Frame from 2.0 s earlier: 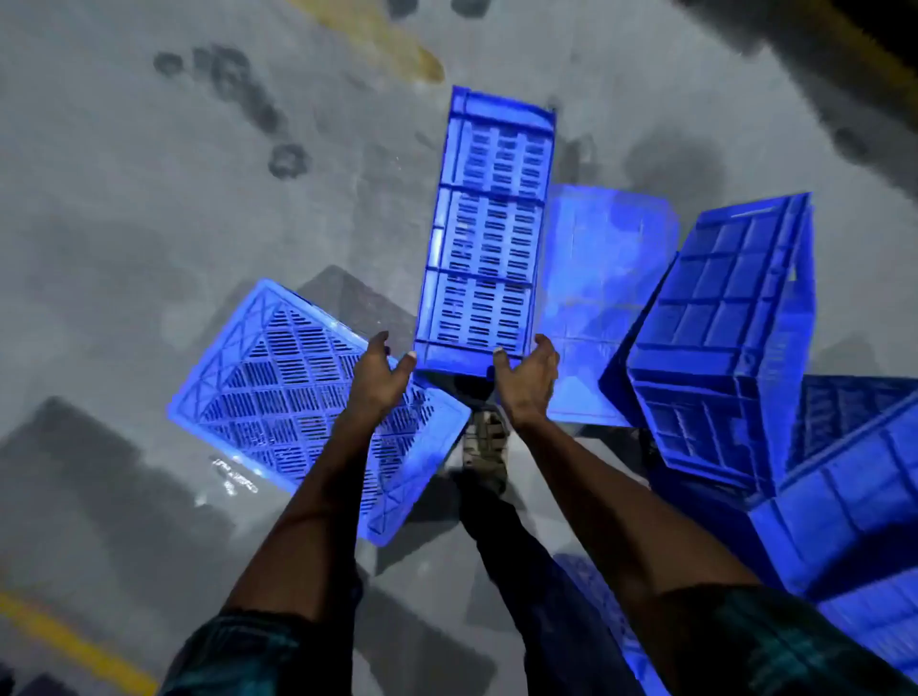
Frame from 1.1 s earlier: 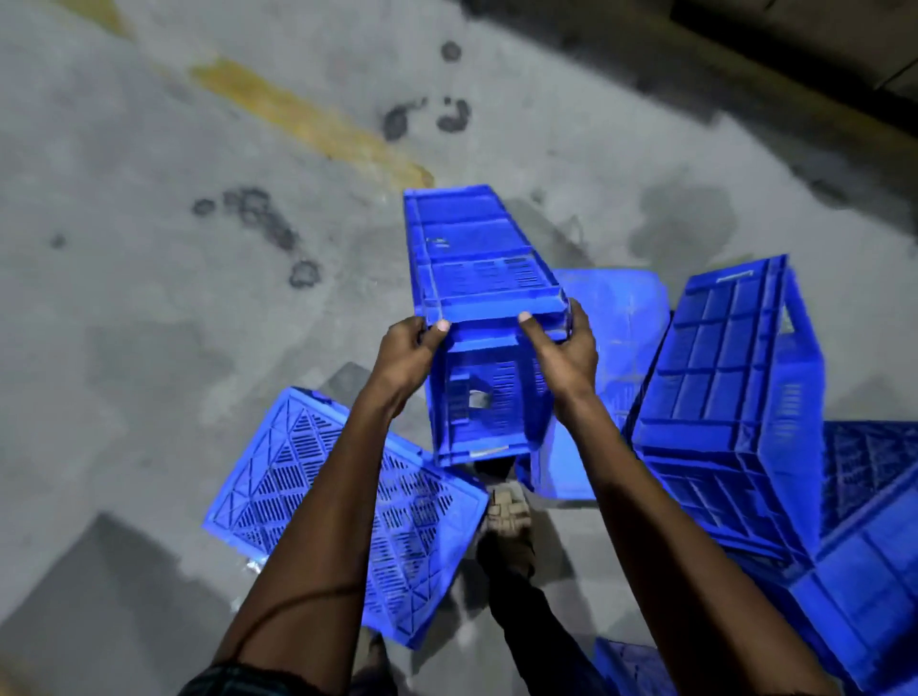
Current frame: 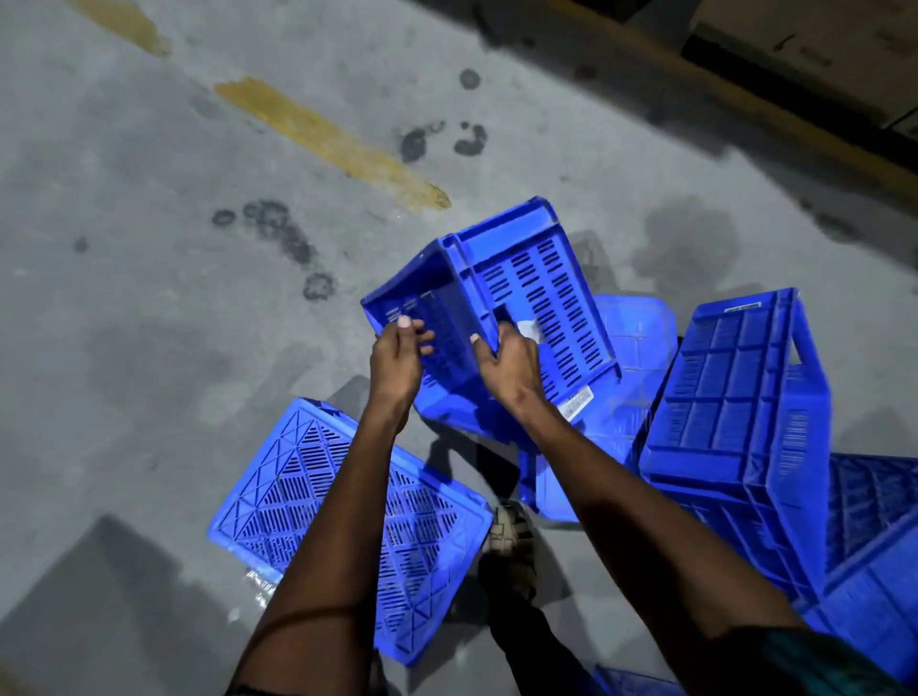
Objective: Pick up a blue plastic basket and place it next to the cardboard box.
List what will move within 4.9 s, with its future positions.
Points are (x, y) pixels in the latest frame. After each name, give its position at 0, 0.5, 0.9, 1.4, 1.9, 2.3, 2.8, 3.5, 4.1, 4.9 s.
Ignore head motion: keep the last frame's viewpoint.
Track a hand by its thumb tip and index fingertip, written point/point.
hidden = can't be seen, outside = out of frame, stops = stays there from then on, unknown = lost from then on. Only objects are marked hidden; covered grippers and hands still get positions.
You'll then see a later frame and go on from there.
blue plastic basket with solid base: (488, 319) (485, 365) (319, 532) (205, 617) (307, 490) (479, 244) (618, 44) outside (647, 74) (615, 159)
left hand: (403, 319)/(424, 329) (355, 381)/(337, 381) (127, 453)/(47, 433) outside outside outside outside outside outside (575, 50)/(561, 66)
right hand: (477, 334)/(495, 346) (526, 355)/(557, 418) outside unknown

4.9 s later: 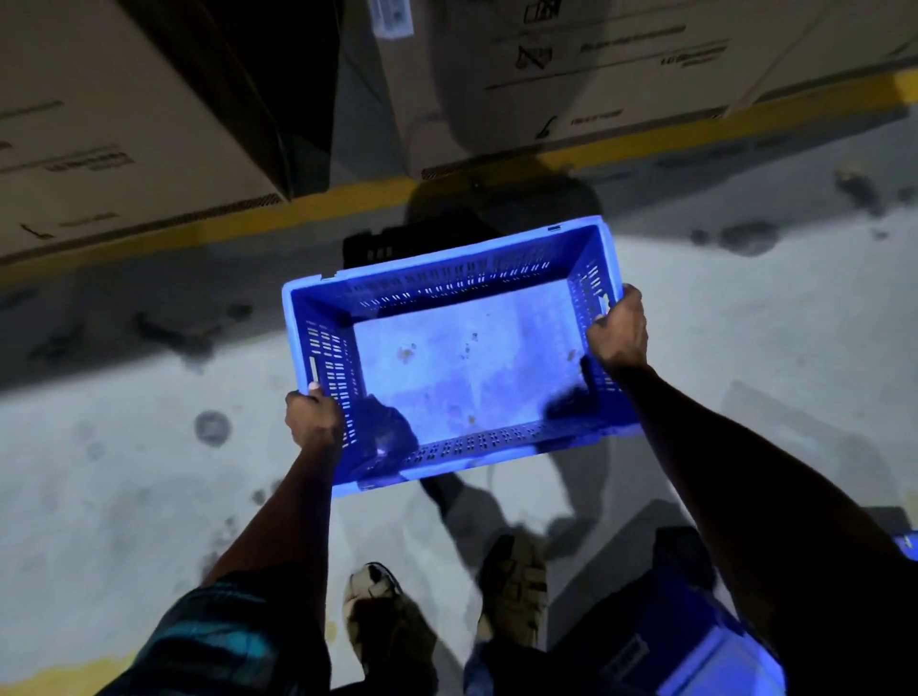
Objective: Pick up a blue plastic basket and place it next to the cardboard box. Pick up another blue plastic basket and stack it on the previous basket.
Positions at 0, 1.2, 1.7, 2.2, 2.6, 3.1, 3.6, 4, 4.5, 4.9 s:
left hand: (309, 384)/(309, 403) (346, 474)/(317, 453) outside outside unknown
right hand: (602, 328)/(618, 299) (567, 445)/(585, 402) outside unknown

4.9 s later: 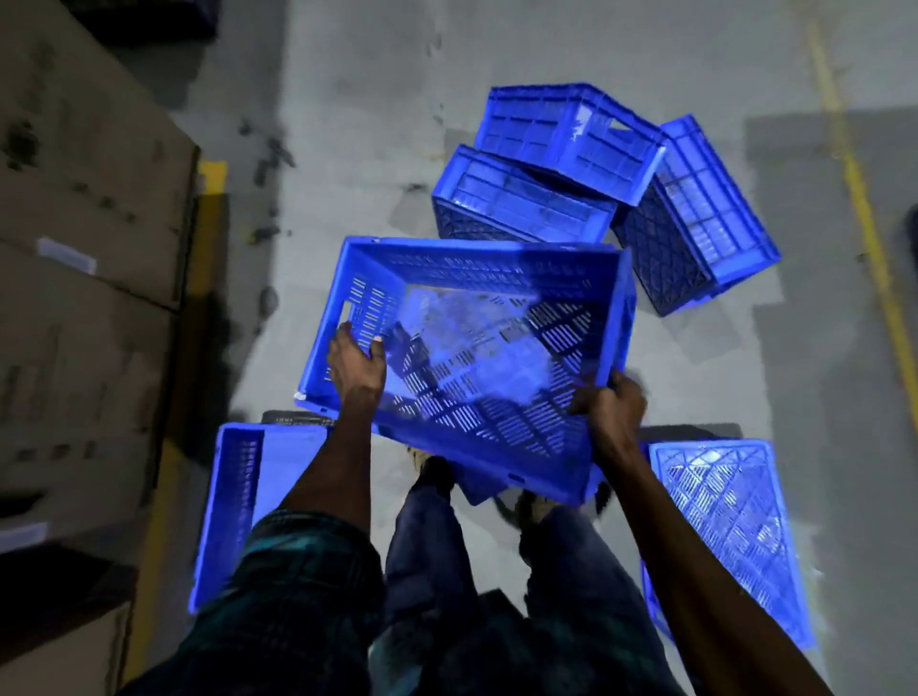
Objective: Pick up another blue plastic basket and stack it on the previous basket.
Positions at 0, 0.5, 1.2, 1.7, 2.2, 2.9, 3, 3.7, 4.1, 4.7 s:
blue plastic basket with slotted base: (470, 359) (384, 457) (275, 603) (270, 577) (276, 533) (285, 507) (280, 503) (281, 511) (275, 508) (274, 505)
left hand: (375, 340)/(346, 328) (228, 549)/(147, 559) outside outside outside (185, 647)/(197, 661) (175, 644)/(188, 659) (233, 610)/(198, 649) (259, 569)/(243, 583) (275, 553)/(262, 559)
right hand: (569, 404)/(578, 396) (594, 533)/(589, 497) outside/(357, 677) (282, 520)/(288, 515) (244, 450)/(258, 440) (233, 444)/(249, 436) (234, 442)/(250, 433) (258, 457)/(241, 419) (274, 492)/(275, 455) (271, 490)/(276, 458)

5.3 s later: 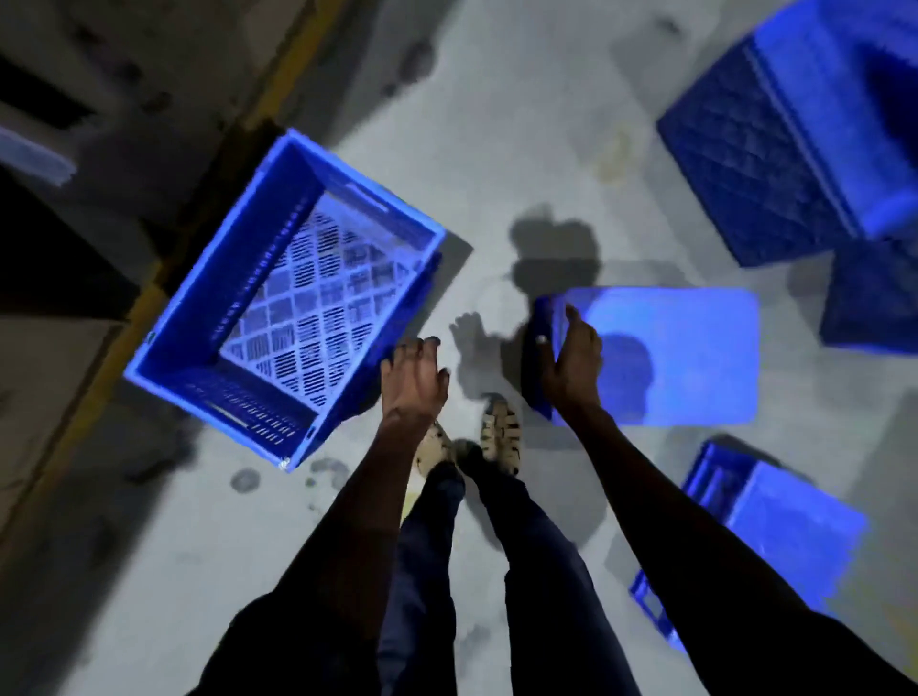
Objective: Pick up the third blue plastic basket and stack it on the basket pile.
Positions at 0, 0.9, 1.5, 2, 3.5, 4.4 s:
blue plastic basket with slotted base: (760, 538) (760, 538) (760, 538) (760, 538) (806, 569) (821, 563)
left hand: (450, 373)/(439, 346) (675, 542)/(664, 508) (824, 618)/(822, 584) (724, 651)/(716, 628) (869, 585)/(860, 583) (875, 600)/(831, 530)
right hand: (550, 345)/(575, 326) (788, 575)/(788, 557) outside outside/(729, 691) (797, 656)/(815, 646) (832, 629)/(852, 618)

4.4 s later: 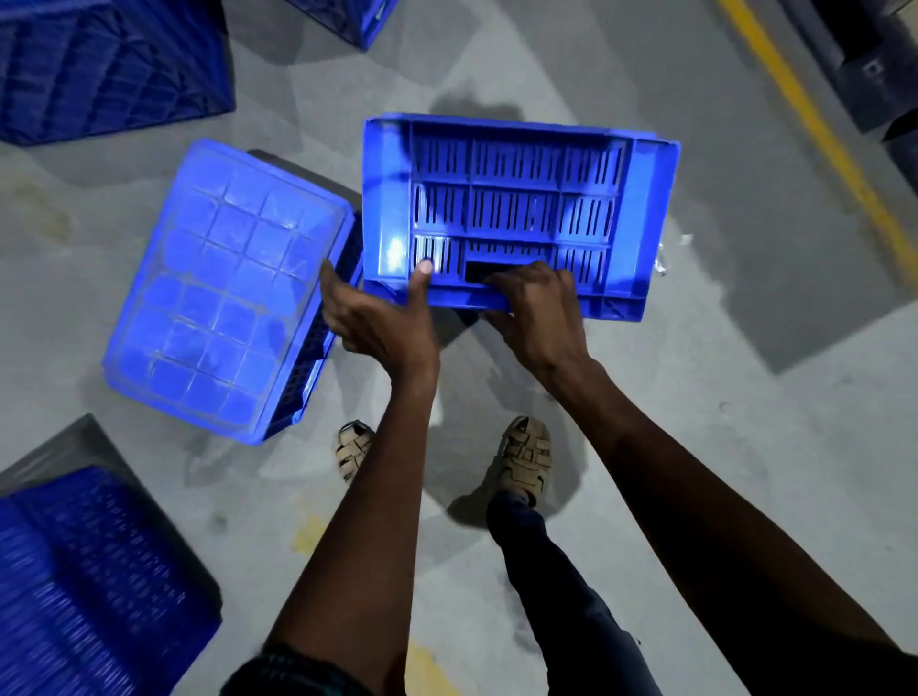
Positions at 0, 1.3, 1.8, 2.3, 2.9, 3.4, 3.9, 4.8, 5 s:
blue plastic basket with slotted base: (514, 218) (459, 353) (442, 361) (410, 395) (130, 636) outside outside outside outside
left hand: (431, 257)/(341, 261) (315, 389)/(257, 427) (310, 389)/(295, 401) (266, 431)/(248, 447) outside outside outside outside outside
right hand: (488, 308)/(489, 272) (579, 345)/(632, 376) (563, 367)/(614, 401) (573, 361)/(583, 390) (478, 398)/(502, 412) outside unknown

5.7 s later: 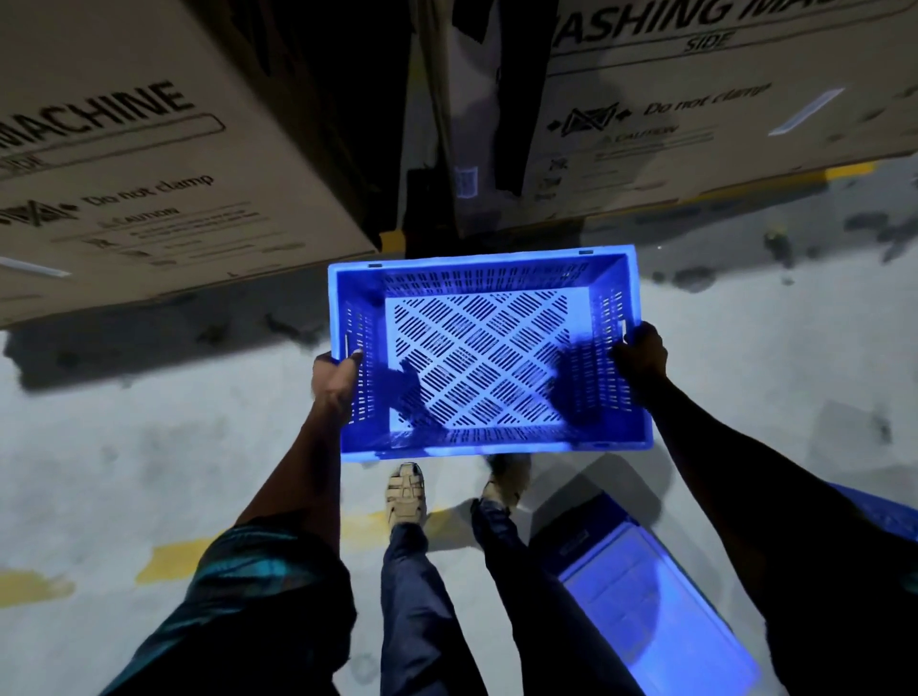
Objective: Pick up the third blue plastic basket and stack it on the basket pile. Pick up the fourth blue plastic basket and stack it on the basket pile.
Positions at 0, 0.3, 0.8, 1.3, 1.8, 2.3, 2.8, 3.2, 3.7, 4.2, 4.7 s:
blue plastic basket with slotted base: (488, 356) (483, 361) (492, 359) (497, 361) (496, 356) (489, 352) (479, 339) (479, 339) (479, 339) (479, 339) hidden
left hand: (361, 356)/(354, 361) (359, 363)/(338, 366) (373, 368)/(348, 368) (382, 377)/(355, 373) (390, 385)/(359, 371) (449, 448)/(423, 414) (499, 492)/(505, 464) (572, 665)/(594, 657) outside outside (599, 626)/(593, 604)
right hand: (616, 350)/(623, 340) (609, 363)/(619, 353) (637, 359)/(638, 347) (631, 373)/(638, 353) (629, 390)/(658, 352) (613, 456)/(633, 437) (612, 537)/(653, 516) outside outside outside outside

